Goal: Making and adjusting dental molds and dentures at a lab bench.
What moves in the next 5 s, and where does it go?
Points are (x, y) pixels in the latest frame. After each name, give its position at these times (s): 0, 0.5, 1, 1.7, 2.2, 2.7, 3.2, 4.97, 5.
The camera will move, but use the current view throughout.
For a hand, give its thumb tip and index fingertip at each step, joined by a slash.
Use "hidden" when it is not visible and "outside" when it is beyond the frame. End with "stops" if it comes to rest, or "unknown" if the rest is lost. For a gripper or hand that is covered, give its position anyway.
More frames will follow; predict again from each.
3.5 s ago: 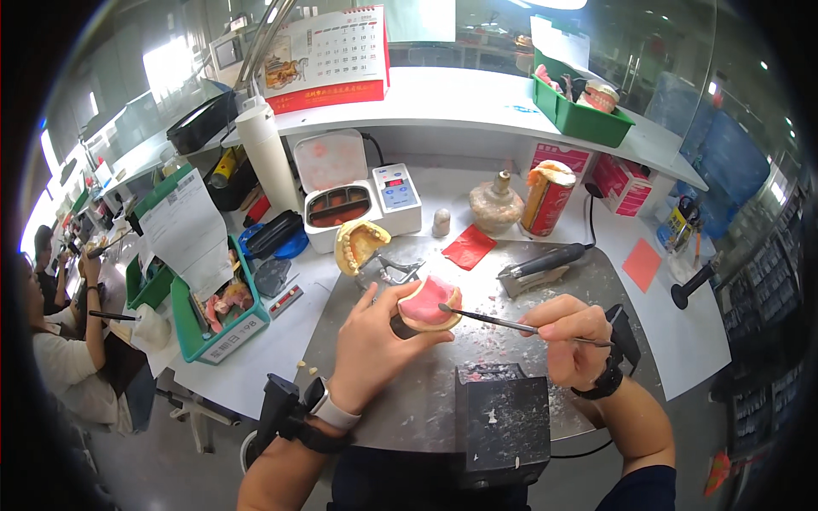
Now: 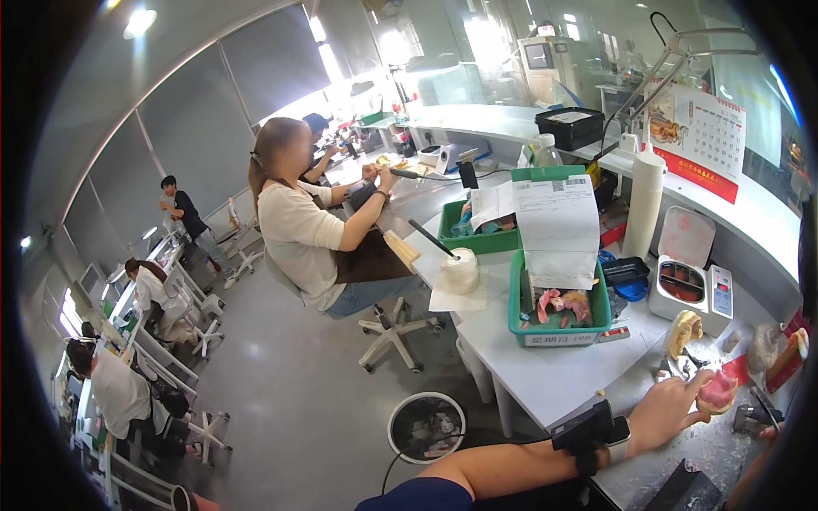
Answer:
dental casts with pink wax base on hinged articulator: (716, 390) (717, 387) (730, 397) (710, 388) (710, 387) (703, 391) (697, 385) stops
metal wax spatula: hidden hidden (771, 418) (748, 421) (745, 420) hidden hidden hidden hidden
left hand: (700, 419)/(705, 374) (703, 415)/(702, 379) (713, 423)/(709, 382) (699, 420)/(687, 384) (701, 419)/(687, 383) (687, 418)/(687, 387) (637, 376)/(639, 356) (757, 423)/(764, 411) (754, 424)/(762, 413)

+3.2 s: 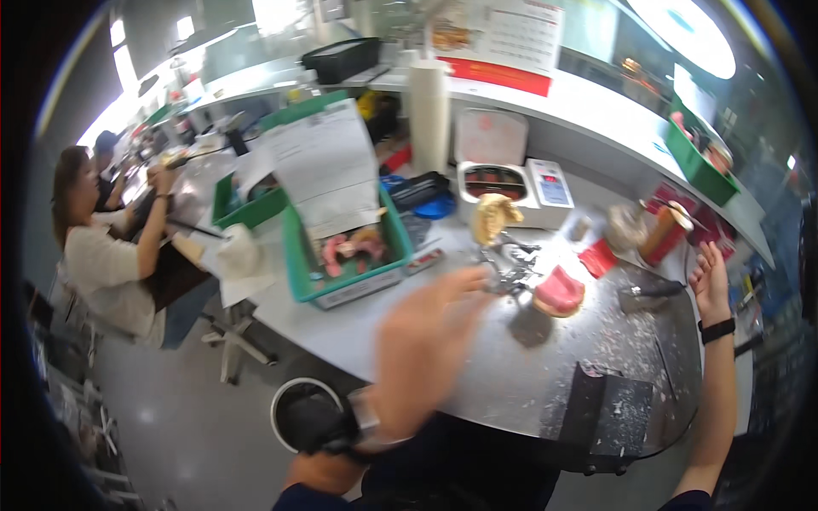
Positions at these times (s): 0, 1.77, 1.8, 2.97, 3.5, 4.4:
dental rotary handpiece: (654, 290) (690, 355) (689, 355) (660, 338) (657, 338) (654, 358)
small denture tooth: hidden hidden hidden (650, 328) (614, 322) (642, 362)
left hand: (484, 302)/(478, 279) (668, 310)/(671, 297) (665, 312)/(669, 298) (643, 335)/(651, 320) (615, 317)/(617, 298) (632, 358)/(640, 352)
right hand: (713, 241)/(701, 242) (667, 335)/(675, 310) (666, 337)/(674, 310) (635, 347)/(651, 344) (643, 330)/(656, 325) (629, 385)/(648, 354)

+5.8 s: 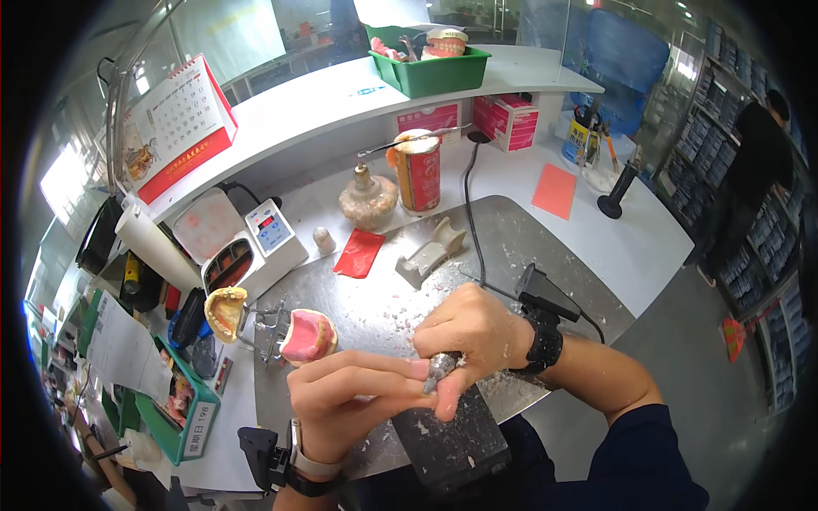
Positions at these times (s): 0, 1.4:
dental rotary handpiece: (444, 364) (462, 315)
left hand: (429, 399)/(415, 380) (408, 403)/(389, 378)
right hand: (440, 426)/(443, 351) (419, 358)/(448, 309)

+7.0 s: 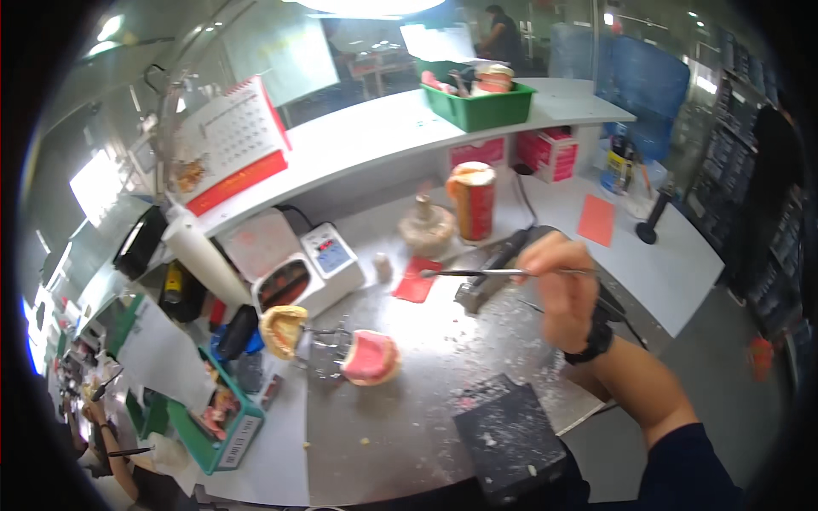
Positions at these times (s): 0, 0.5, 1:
metal wax spatula: (505, 272) (479, 265) (508, 260)
right hand: (535, 283)/(534, 271) (528, 269)/(521, 260) (556, 257)/(546, 243)

